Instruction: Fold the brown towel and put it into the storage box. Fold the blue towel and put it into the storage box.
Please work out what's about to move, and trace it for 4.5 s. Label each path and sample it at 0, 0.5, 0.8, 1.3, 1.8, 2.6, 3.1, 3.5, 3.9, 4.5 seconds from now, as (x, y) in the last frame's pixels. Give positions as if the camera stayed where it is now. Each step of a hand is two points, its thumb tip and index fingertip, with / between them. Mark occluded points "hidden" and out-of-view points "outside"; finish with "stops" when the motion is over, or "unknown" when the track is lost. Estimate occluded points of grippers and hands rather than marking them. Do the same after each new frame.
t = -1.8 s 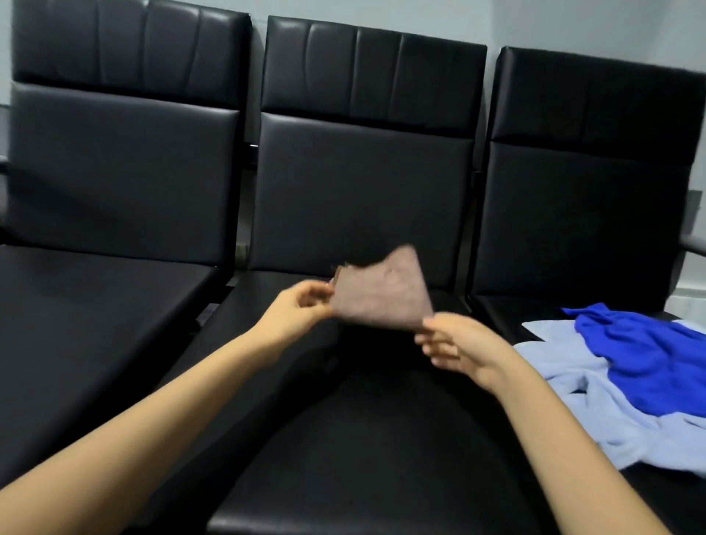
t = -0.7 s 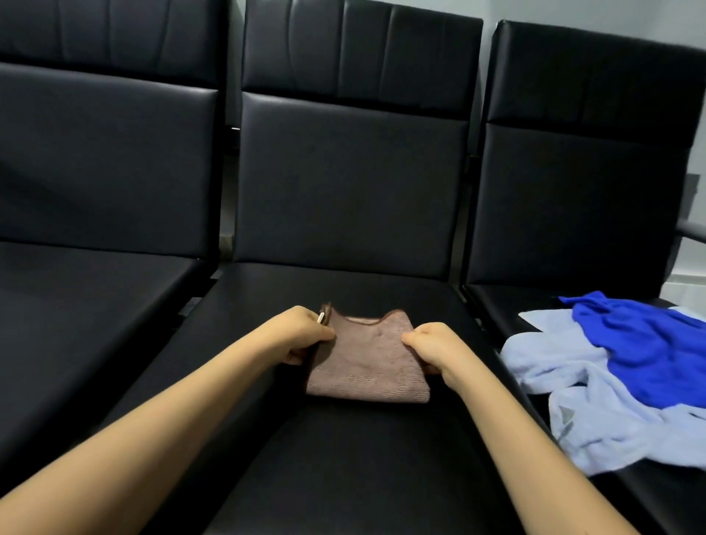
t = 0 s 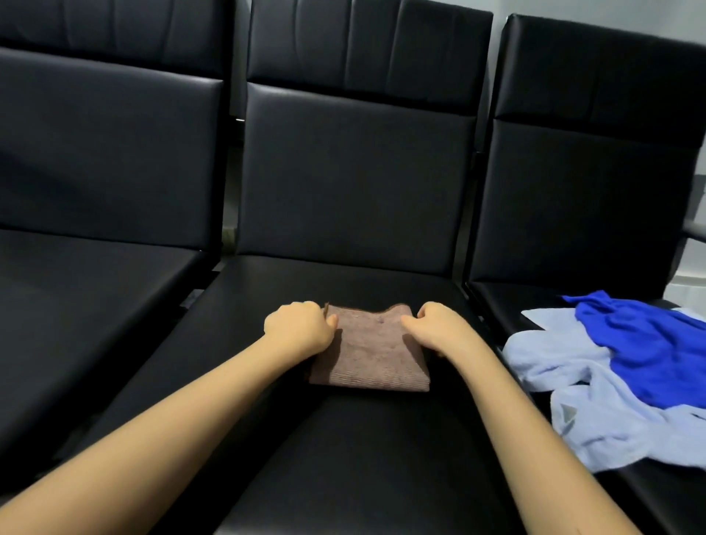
brown towel: (370, 349) (367, 356) (395, 347) (659, 462) outside outside outside hidden hidden hidden
royal blue towel: (649, 347) (649, 347) (649, 347) (649, 347) (649, 347) (649, 347) (649, 347) (649, 347) (663, 339) (681, 331)
left hand: (335, 311)/(311, 320) (345, 349)/(326, 344) (369, 337)/(373, 336) (603, 412)/(622, 404) outside outside outside (655, 417)/(636, 376) (686, 416)/(654, 395) outside
right hand: (406, 315)/(416, 321) (390, 354)/(394, 355) (430, 343)/(423, 334) (681, 439)/(664, 435) outside outside outside (682, 409)/(663, 380) outside outside

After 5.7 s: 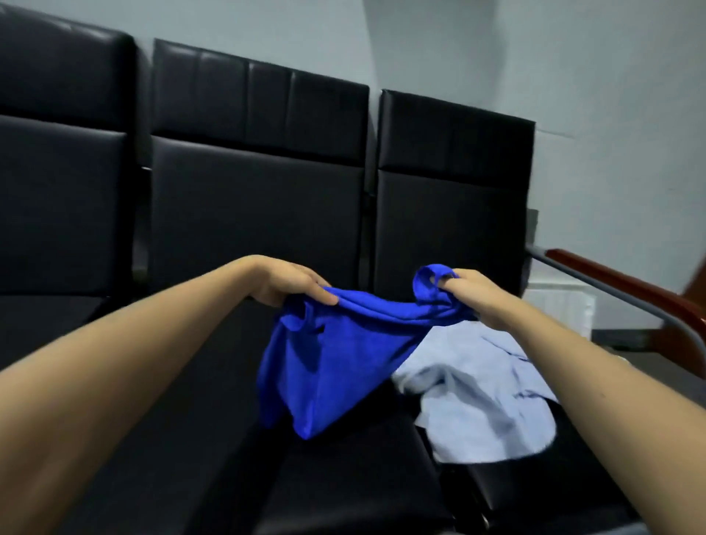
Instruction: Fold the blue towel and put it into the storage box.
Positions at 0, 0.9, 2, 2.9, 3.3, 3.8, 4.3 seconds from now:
royal blue towel: (344, 347) (247, 214) (241, 372) (195, 424) (203, 418) (231, 371) (233, 354)
left hand: (335, 308)/(341, 314) (138, 152)/(159, 146) (179, 331)/(179, 295) (179, 378)/(159, 378) (188, 370)/(183, 375) (190, 323)/(186, 320) (184, 370)/(181, 367)
right hand: (435, 284)/(432, 292) (346, 189)/(340, 175) (336, 333)/(337, 329) (259, 375)/(266, 386) (259, 363)/(266, 360) (280, 309)/(284, 308) (286, 371)/(288, 374)

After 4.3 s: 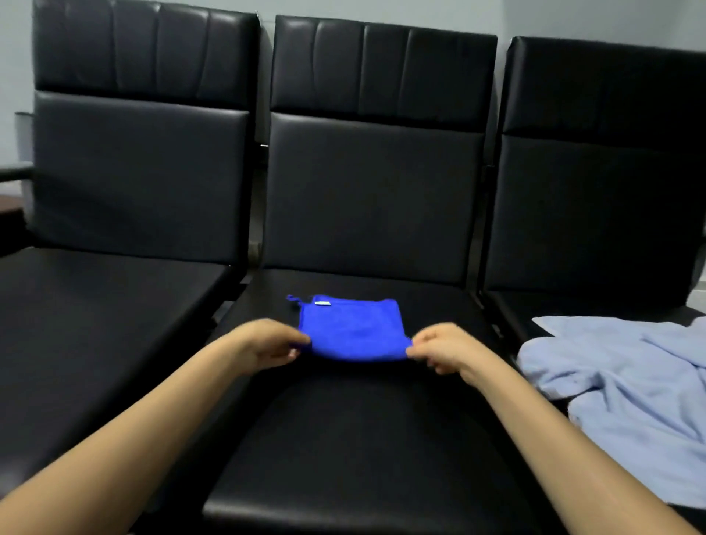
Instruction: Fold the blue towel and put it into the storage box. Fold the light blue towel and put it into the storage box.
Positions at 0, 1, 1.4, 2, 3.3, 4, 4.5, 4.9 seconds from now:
royal blue towel: (353, 330) (366, 374) (385, 361) (531, 393) outside outside hidden hidden
light blue towel: (629, 392) (629, 392) (629, 392) (629, 392) (629, 392) outside outside outside
left hand: (307, 341)/(305, 337) (340, 345)/(336, 346) (355, 329)/(365, 328) (509, 340)/(534, 364) outside outside/(700, 407) outside (692, 474)/(633, 436)
right hand: (408, 355)/(413, 358) (393, 350)/(395, 352) (421, 320)/(417, 326) (595, 359)/(581, 362) outside outside (678, 442)/(675, 447) outside/(689, 456)

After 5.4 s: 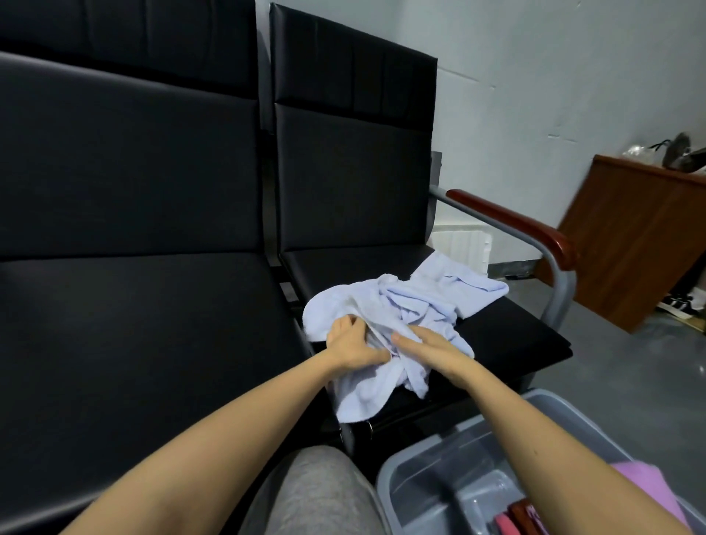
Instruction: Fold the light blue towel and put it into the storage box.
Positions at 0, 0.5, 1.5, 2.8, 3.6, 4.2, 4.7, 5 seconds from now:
light blue towel: (377, 333) (390, 325) (207, 217) (92, 320) (114, 322) (124, 330) (136, 350) (136, 317)
left hand: (392, 355)/(376, 336) (367, 309)/(372, 309) (200, 155)/(188, 151) (92, 365)/(88, 352) (44, 388)/(50, 354) (90, 345)/(74, 340) (107, 356)/(97, 344) (63, 267)/(55, 257)
right hand: (397, 332)/(398, 332) (424, 306)/(413, 317) (239, 180)/(240, 174) (180, 330)/(183, 333) (175, 311)/(165, 308) (166, 299)/(161, 302) (180, 305)/(180, 302) (170, 235)/(168, 228)

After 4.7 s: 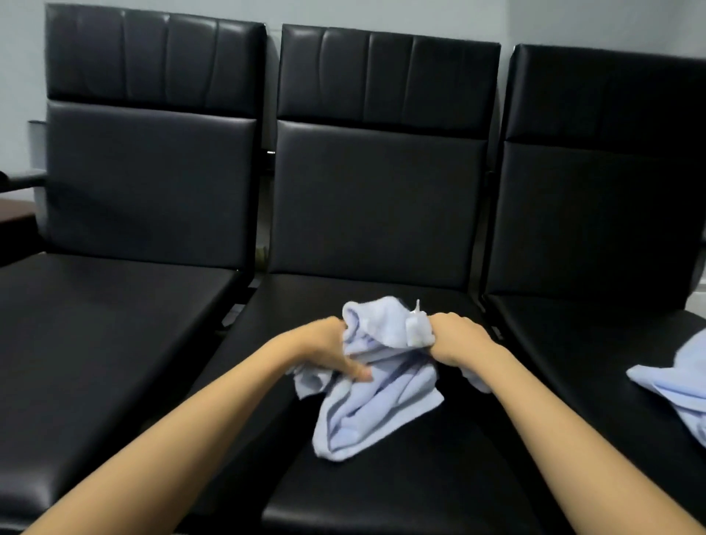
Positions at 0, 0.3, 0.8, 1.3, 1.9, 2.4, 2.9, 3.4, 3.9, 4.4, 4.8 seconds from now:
light blue towel: (377, 373) (376, 338) (384, 207) (397, 284) (397, 151) (388, 343) (375, 395) (369, 396) (372, 391) (377, 409) (374, 437)
left hand: (368, 376)/(359, 362) (340, 289)/(331, 279) (337, 172)/(334, 167) (331, 251)/(319, 243) (324, 52)/(325, 48) (329, 284)/(320, 286) (303, 344)/(308, 340) (288, 344)/(284, 347) (327, 295)/(322, 298) (323, 316)/(330, 309) (342, 343)/(331, 340)
right hand: (422, 340)/(418, 335) (420, 271)/(414, 263) (450, 169)/(443, 157) (455, 233)/(448, 203) (487, 53)/(478, 50) (464, 327)/(457, 329) (446, 332)/(442, 336) (413, 335)/(420, 338) (450, 300)/(448, 303) (447, 329)/(431, 316) (456, 347)/(451, 344)

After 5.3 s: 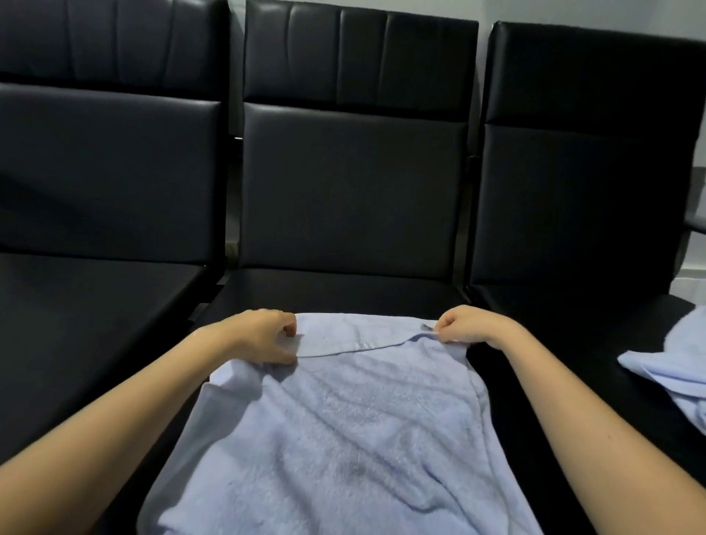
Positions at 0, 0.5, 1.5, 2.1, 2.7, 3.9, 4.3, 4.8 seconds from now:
light blue towel: (347, 430) (343, 405) (342, 405) (339, 401) (342, 413) (346, 423) (359, 325) (361, 138)
left hand: (293, 346)/(289, 336) (294, 297)/(295, 298) (284, 293)/(277, 292) (289, 271)/(276, 281) (270, 321)/(255, 331) (263, 298)/(266, 298) (249, 197)/(252, 202) (218, 96)/(227, 97)
right hand: (433, 339)/(436, 343) (446, 293)/(437, 303) (439, 315)/(427, 313) (410, 329)/(403, 323) (415, 315)/(417, 320) (438, 309)/(440, 317) (465, 190)/(450, 200) (488, 130)/(487, 122)

